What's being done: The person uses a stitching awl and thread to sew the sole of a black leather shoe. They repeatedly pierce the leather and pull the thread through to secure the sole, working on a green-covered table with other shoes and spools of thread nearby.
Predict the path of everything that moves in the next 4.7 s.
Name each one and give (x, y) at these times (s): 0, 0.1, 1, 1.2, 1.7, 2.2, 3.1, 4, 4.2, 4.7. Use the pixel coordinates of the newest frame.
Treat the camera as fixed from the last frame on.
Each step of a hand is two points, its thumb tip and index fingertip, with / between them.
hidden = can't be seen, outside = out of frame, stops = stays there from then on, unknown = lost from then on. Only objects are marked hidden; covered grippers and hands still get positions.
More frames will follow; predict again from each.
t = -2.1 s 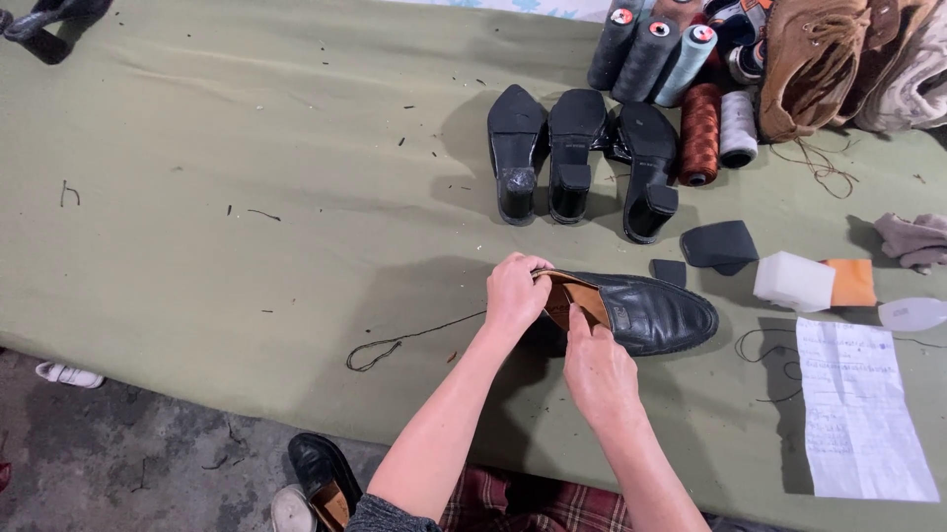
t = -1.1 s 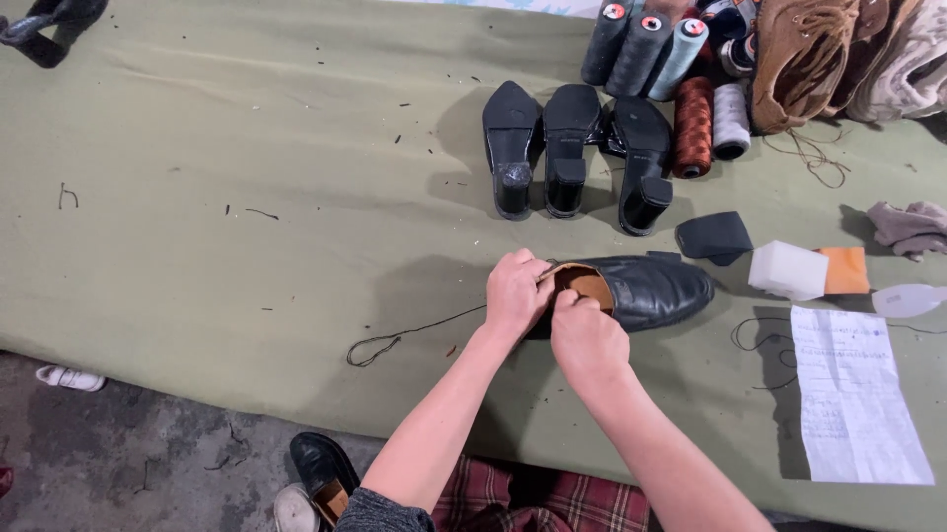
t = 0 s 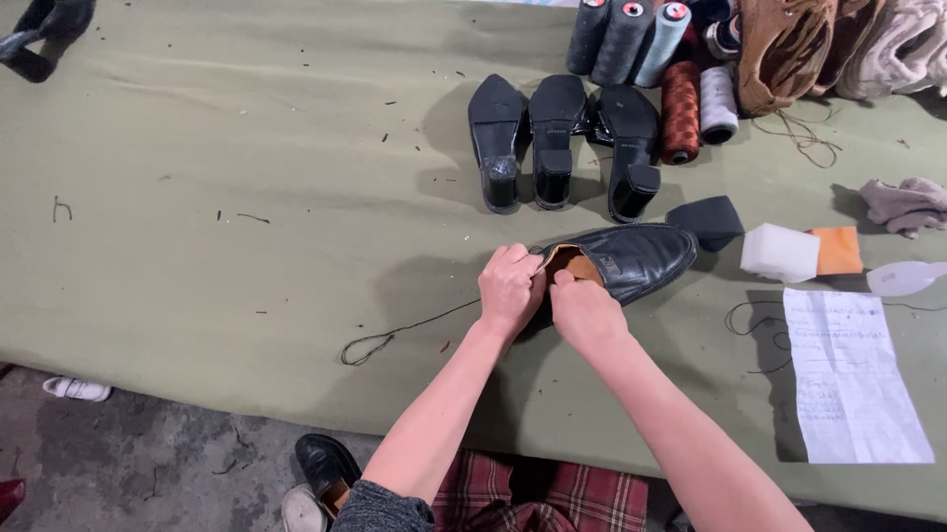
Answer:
black leather loafer: (601, 269) (600, 267) (608, 274) (613, 286) (617, 308) (606, 303) (600, 286) (603, 295) (603, 295) (606, 304)
wooden-handled stitching awl: hidden hidden hidden hidden hidden (562, 324) (554, 288) (558, 300) (559, 300) (567, 333)
left hand: (538, 265)/(535, 280) (537, 265)/(532, 279) (550, 273)/(555, 272) (562, 297)/(569, 290) (558, 301)/(581, 299) (529, 288)/(543, 276) (528, 267)/(527, 279) (533, 267)/(531, 271) (533, 268)/(533, 272) (540, 280)/(546, 285)
right hand: (553, 292)/(565, 289) (573, 293)/(569, 292) (563, 304)/(573, 293) (571, 325)/(579, 308) (583, 348)/(589, 329) (558, 346)/(569, 307) (554, 295)/(560, 290) (556, 309)/(562, 296) (559, 307)/(562, 298) (562, 348)/(575, 322)

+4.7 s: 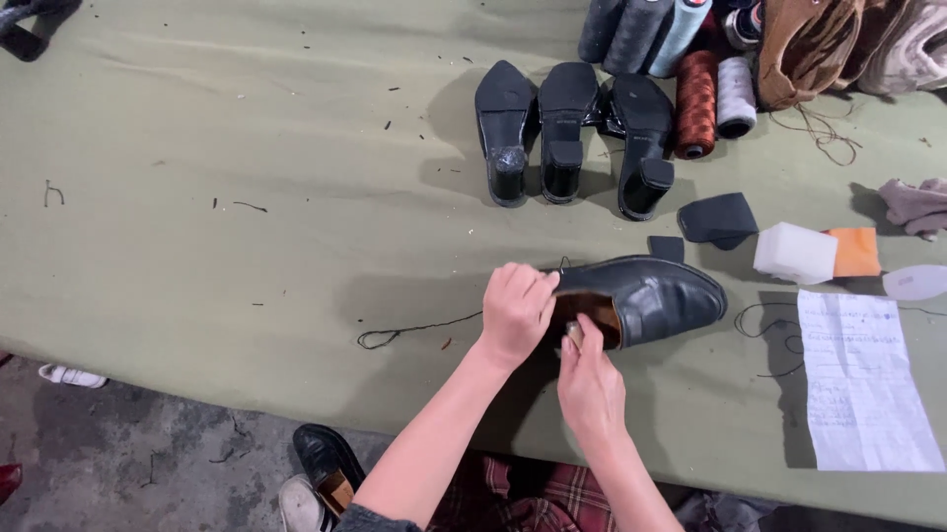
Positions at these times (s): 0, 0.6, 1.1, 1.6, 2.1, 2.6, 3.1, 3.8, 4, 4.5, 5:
black leather loafer: (616, 301) (621, 312) (621, 316) (613, 324) (613, 324) (614, 326) (614, 325) (615, 325) (613, 325) (616, 315) (617, 314)
wooden-handled stitching awl: (573, 330) (568, 350) (572, 354) (578, 368) (578, 368) (578, 368) (576, 368) (577, 370) (577, 369) (575, 356) (573, 354)
black stitching thread: (408, 330) (408, 330) (408, 330) (408, 330) (389, 342) (390, 346) (383, 343) (375, 346) (375, 350) (396, 343) (398, 348)
left hand: (546, 275)/(553, 281) (549, 297)/(560, 302) (542, 309)/(559, 304) (560, 283)/(588, 280) (560, 292)/(578, 300) (562, 288)/(571, 297) (566, 290)/(572, 298) (565, 288)/(568, 301) (562, 298)/(570, 305) (537, 277)/(551, 278) (569, 337)/(560, 298)
right hand: (567, 346)/(581, 319) (567, 356)/(563, 362) (575, 358)/(566, 364) (581, 379)/(568, 364) (579, 377)/(570, 362) (579, 378)/(569, 363) (578, 376)/(566, 363) (578, 376)/(565, 369) (578, 375)/(566, 365) (574, 363)/(569, 353) (575, 356)/(557, 367)

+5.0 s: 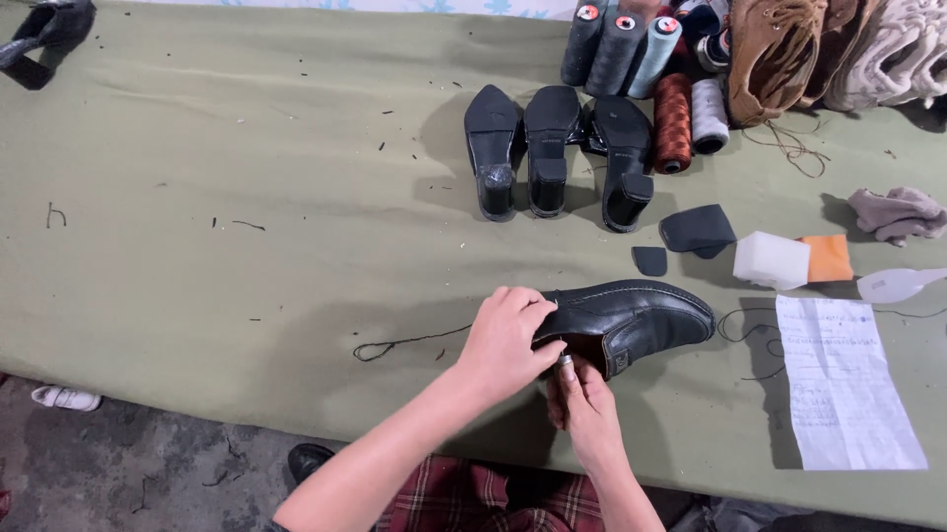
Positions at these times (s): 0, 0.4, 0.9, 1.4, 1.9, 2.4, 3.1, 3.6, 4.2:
black stitching thread: (402, 341) (402, 341) (402, 341) (402, 341) (402, 341) (402, 341) (459, 323) (458, 325) (363, 349)
left hand: (561, 343)/(552, 306) (542, 312)/(552, 317) (543, 314)/(552, 321) (547, 323)/(553, 324) (549, 328)/(555, 326) (548, 302)/(571, 301) (550, 301)/(564, 306) (537, 297)/(547, 304) (556, 302)/(562, 316)
right hand: (568, 362)/(550, 374) (566, 371)/(578, 364) (567, 362)/(564, 373) (572, 364)/(564, 382) (570, 364)/(565, 380) (569, 373)/(564, 397) (570, 374)/(563, 399) (570, 373)/(563, 397) (570, 372)/(549, 372)

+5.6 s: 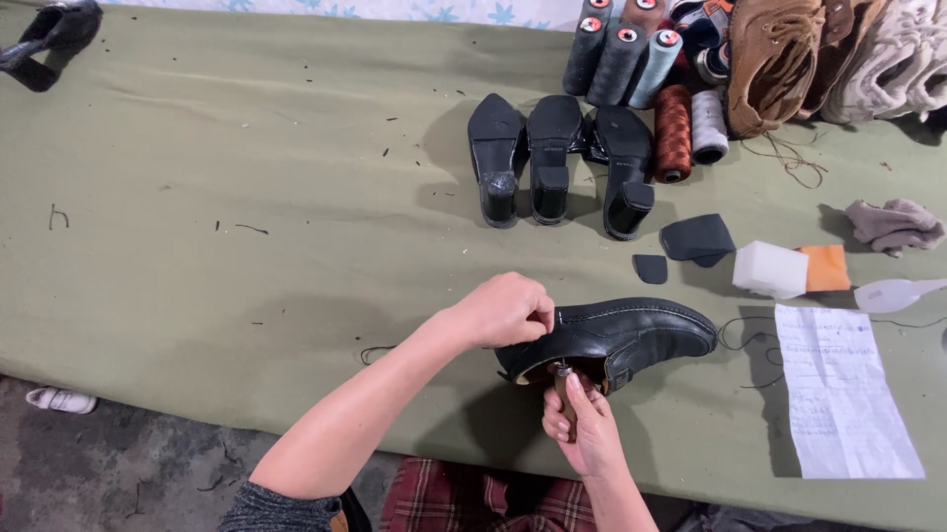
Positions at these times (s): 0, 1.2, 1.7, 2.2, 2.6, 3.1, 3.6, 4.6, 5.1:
wooden-handled stitching awl: (564, 374) (571, 345) (575, 343) (571, 348) (569, 351) (573, 352) (572, 358) (587, 352) (584, 359)
black stitching thread: (377, 352) (417, 342) (414, 342) (416, 341) stops
left hand: (533, 325)/(542, 335) (536, 319)/(534, 328) (528, 311)/(532, 328) (528, 311)/(532, 324) (528, 307)/(533, 318) (529, 304)/(535, 312) (529, 303)/(538, 311) (535, 290)/(548, 284) (536, 290)/(546, 284)
right hand: (568, 375)/(566, 400) (569, 356)/(574, 341) (573, 365)/(590, 354) (574, 355)/(567, 386) (580, 358)/(554, 366) (572, 371)/(580, 357) (573, 362)/(564, 374) (589, 376)/(600, 357) (584, 382)/(594, 375)

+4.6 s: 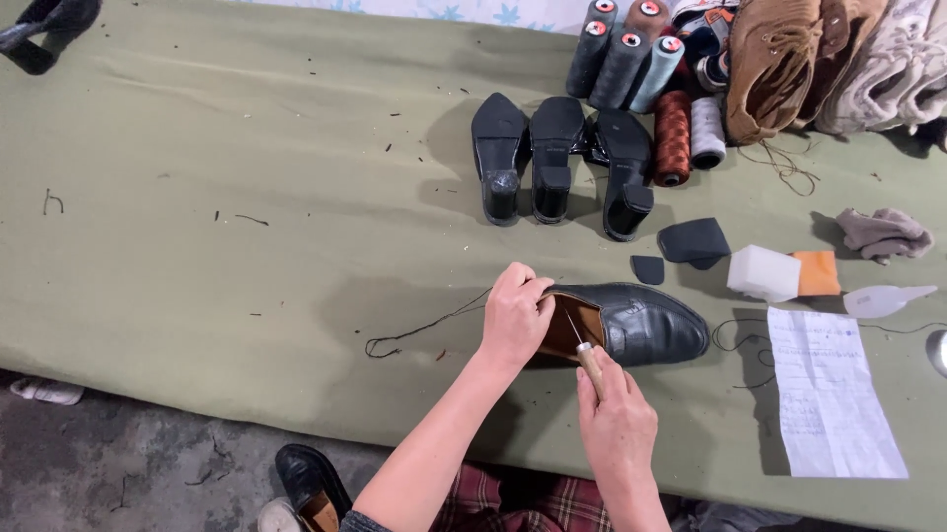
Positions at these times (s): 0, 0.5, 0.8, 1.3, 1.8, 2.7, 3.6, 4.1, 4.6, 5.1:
black leather loafer: (607, 324) (606, 325) (605, 316) (602, 314) (602, 311) (599, 345) (598, 360) (603, 351) (599, 313) (594, 313)
wooden-handled stitching awl: (584, 350) (581, 358) (585, 344) (577, 338) (585, 340) (612, 378) (615, 409) (613, 390) (577, 273) (631, 277)
left hand: (535, 288)/(548, 282) (536, 288)/(546, 282) (535, 286)/(546, 280) (532, 290)/(544, 283) (532, 289)/(543, 283) (534, 356)/(547, 345) (516, 357)/(523, 355) (515, 340)/(517, 336) (518, 276)/(522, 275) (533, 279)/(529, 274)
right hand: (587, 374)/(598, 356) (581, 380)/(591, 373) (588, 371)/(599, 347) (575, 366)/(584, 335) (584, 367)/(588, 337) (586, 378)/(608, 397) (585, 391)/(600, 414) (586, 374)/(605, 400) (580, 302)/(587, 296) (604, 301)/(617, 287)

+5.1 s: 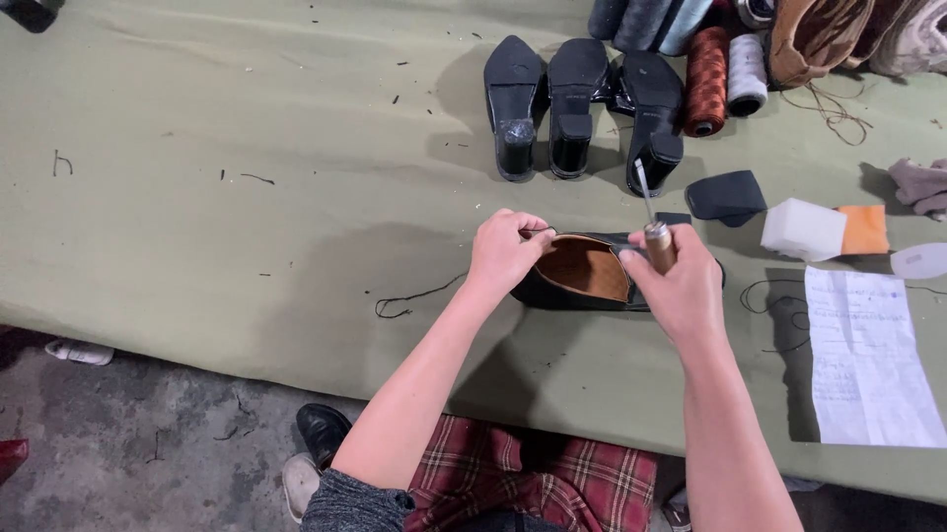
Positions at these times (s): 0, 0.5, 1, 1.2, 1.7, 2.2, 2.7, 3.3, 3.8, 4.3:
wooden-handled stitching awl: (657, 232) (617, 297) (604, 309) (616, 308) (608, 285) (595, 275) (599, 271) stops
right hand: (626, 258)/(641, 243) (611, 312)/(620, 286) (601, 326)/(607, 303) (617, 323)/(624, 304) (611, 304)/(620, 286) (595, 294)/(609, 277) (597, 284)/(612, 271) (604, 294)/(615, 277) stops

